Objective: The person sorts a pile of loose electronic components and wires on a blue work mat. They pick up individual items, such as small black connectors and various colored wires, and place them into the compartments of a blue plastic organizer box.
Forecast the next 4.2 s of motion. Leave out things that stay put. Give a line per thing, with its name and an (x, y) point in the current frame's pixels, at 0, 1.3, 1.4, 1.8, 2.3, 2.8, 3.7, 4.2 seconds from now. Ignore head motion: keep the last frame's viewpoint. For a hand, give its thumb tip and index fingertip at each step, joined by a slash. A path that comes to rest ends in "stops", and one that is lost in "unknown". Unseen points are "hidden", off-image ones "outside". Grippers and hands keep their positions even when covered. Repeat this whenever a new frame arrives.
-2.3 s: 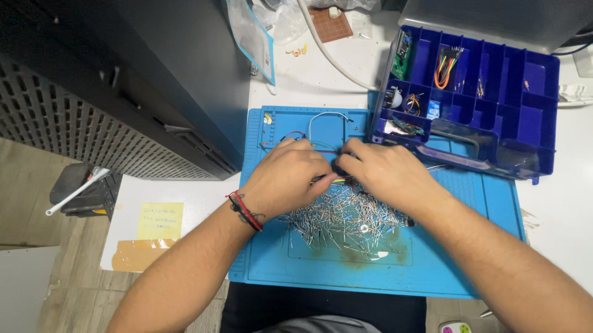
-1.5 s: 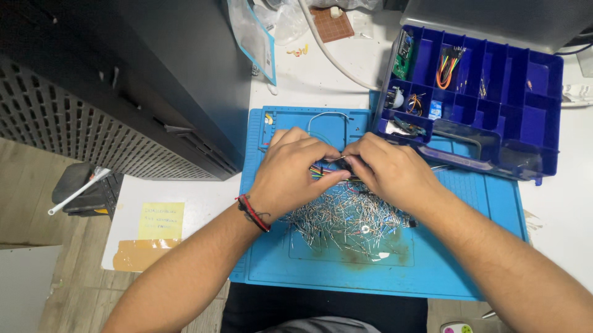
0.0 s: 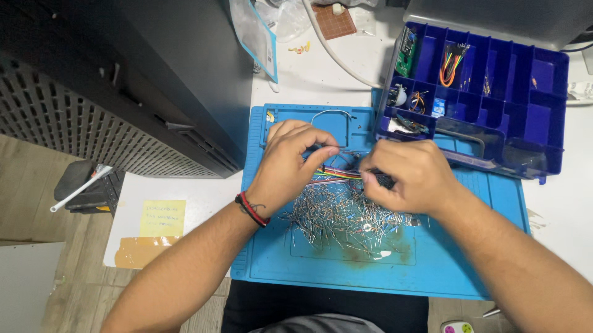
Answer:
small black connector: hidden (355, 158) (368, 147) (406, 123) (406, 122) hidden hidden hidden
left hand: (334, 150)/(335, 144) (343, 163)/(356, 152) (343, 162)/(352, 139) (341, 158)/(344, 152) (338, 154)/(343, 147) (325, 173)/(342, 164) (325, 174)/(323, 169) (326, 174)/(322, 173)
right hand: (357, 172)/(363, 172) (356, 154)/(360, 152) (372, 141)/(382, 139) (414, 123)/(419, 118) (411, 124)/(417, 110) (372, 164)/(372, 154) (357, 197)/(366, 184) (358, 178)/(367, 175)

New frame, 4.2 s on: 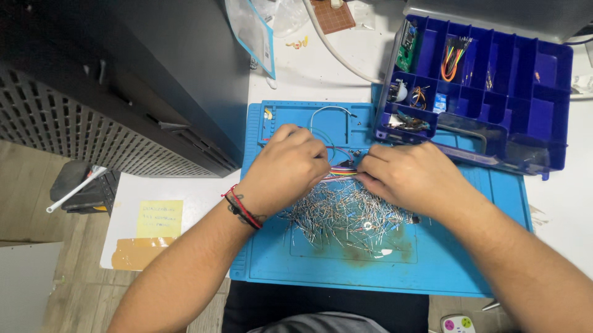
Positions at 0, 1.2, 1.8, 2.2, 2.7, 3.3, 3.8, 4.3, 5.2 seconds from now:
left hand: (326, 172)/(323, 171) (347, 174)/(347, 173) (347, 172)/(343, 173) (349, 174)/(347, 173) (350, 175)/(351, 169) (349, 171)/(350, 169) (350, 171)/(351, 169) (348, 171)/(353, 169) (352, 170)/(353, 161)

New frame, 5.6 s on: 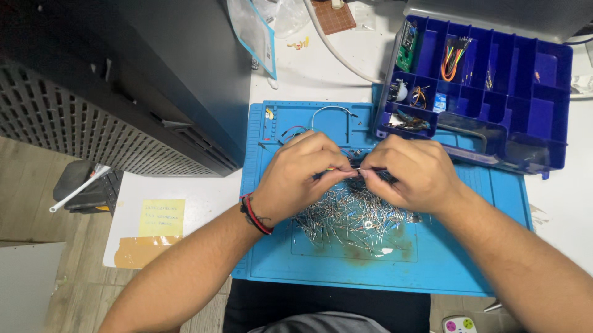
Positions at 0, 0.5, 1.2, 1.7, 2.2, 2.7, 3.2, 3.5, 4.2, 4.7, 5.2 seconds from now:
multicolored ribbon jumper wire bundle: hidden hidden hidden hidden hidden hidden (359, 170) (359, 170) (349, 169) (350, 168) (348, 151)
small resistor with thin leads: (357, 169) (357, 174) (353, 170) (361, 172) (362, 171) (361, 172) (465, 69) (489, 72) hidden hidden hidden
left hand: (351, 170)/(349, 169) (354, 175)/(353, 173) (356, 175)/(360, 166) (354, 174)/(362, 171) (356, 174)/(366, 172) (353, 171)/(363, 173) (346, 161)/(353, 154) (351, 164)/(354, 157) (341, 177)/(345, 166) (335, 180)/(337, 166) (323, 161)/(333, 154)
right hand: (361, 167)/(363, 167) (359, 173)/(361, 171) (360, 171)/(364, 170) (360, 173)/(360, 171) (361, 171)/(361, 170) (363, 173)/(365, 172) (475, 73)/(477, 74) (498, 71)/(506, 68) (365, 185)/(373, 177) (370, 162)/(383, 162) (381, 149)/(387, 149)

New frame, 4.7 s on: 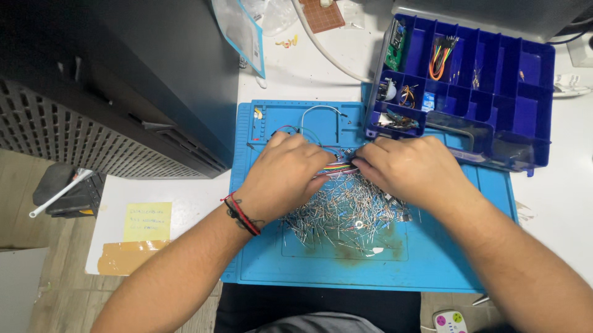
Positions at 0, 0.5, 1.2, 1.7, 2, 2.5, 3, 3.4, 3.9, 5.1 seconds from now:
multicolored ribbon jumper wire bundle: (340, 167) (337, 150) (336, 146) (338, 147) (339, 149) (340, 161) (335, 163) (342, 161) (334, 164) (334, 164)
small dark electronic component: hidden hidden hidden (355, 158) (358, 162) (393, 117) hidden hidden hidden hidden
left hand: (326, 179)/(327, 165) (313, 160)/(323, 153) (313, 155)/(324, 146) (313, 156)/(325, 148) (314, 158)/(324, 152) (320, 170)/(325, 165) (337, 168)/(334, 147) (333, 162)/(337, 157) (325, 151)/(326, 145) (342, 171)/(343, 164)
right hand: (360, 161)/(373, 160) (371, 148)/(377, 148) (364, 165)/(365, 158) (365, 161)/(366, 157) (365, 169)/(371, 159) (400, 119)/(406, 118) (388, 129)/(391, 128) (362, 156)/(364, 156) (401, 115)/(402, 110) (354, 163)/(354, 160)

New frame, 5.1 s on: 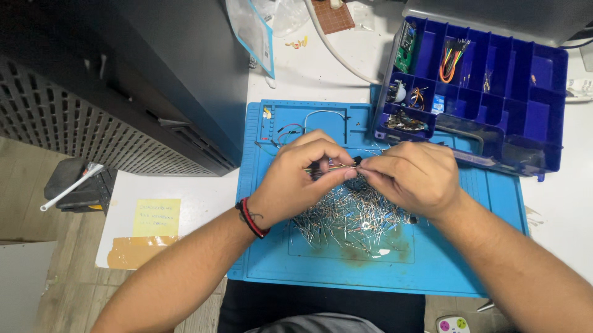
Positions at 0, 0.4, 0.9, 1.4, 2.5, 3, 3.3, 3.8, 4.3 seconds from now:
left hand: (351, 173)/(351, 165) (348, 166)/(348, 164) (353, 169)/(361, 163) (353, 171)/(360, 167) (350, 168)/(364, 168) (347, 166)/(351, 163) (347, 166)/(350, 165) stops

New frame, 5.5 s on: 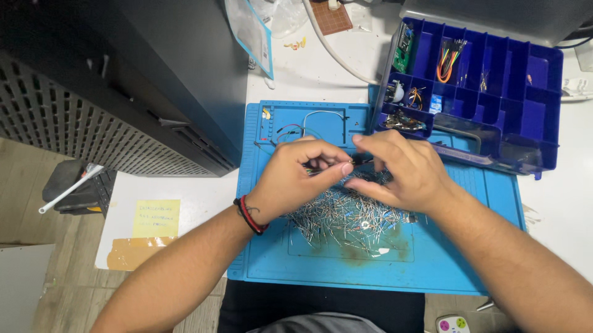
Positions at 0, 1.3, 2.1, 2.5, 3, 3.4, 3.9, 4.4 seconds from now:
left hand: (345, 168)/(348, 162) (344, 162)/(348, 153) (346, 189)/(343, 183) (343, 189)/(334, 181) (344, 189)/(342, 179) (345, 188)/(343, 180) (345, 187)/(342, 180) (344, 180)/(340, 176)
right hand: (350, 179)/(355, 139) (467, 84)/(496, 40) (433, 112)/(436, 96) (408, 201)/(404, 181) (405, 200)/(403, 192) (405, 205)/(395, 184) (396, 195)/(390, 180) (379, 189)/(374, 166)

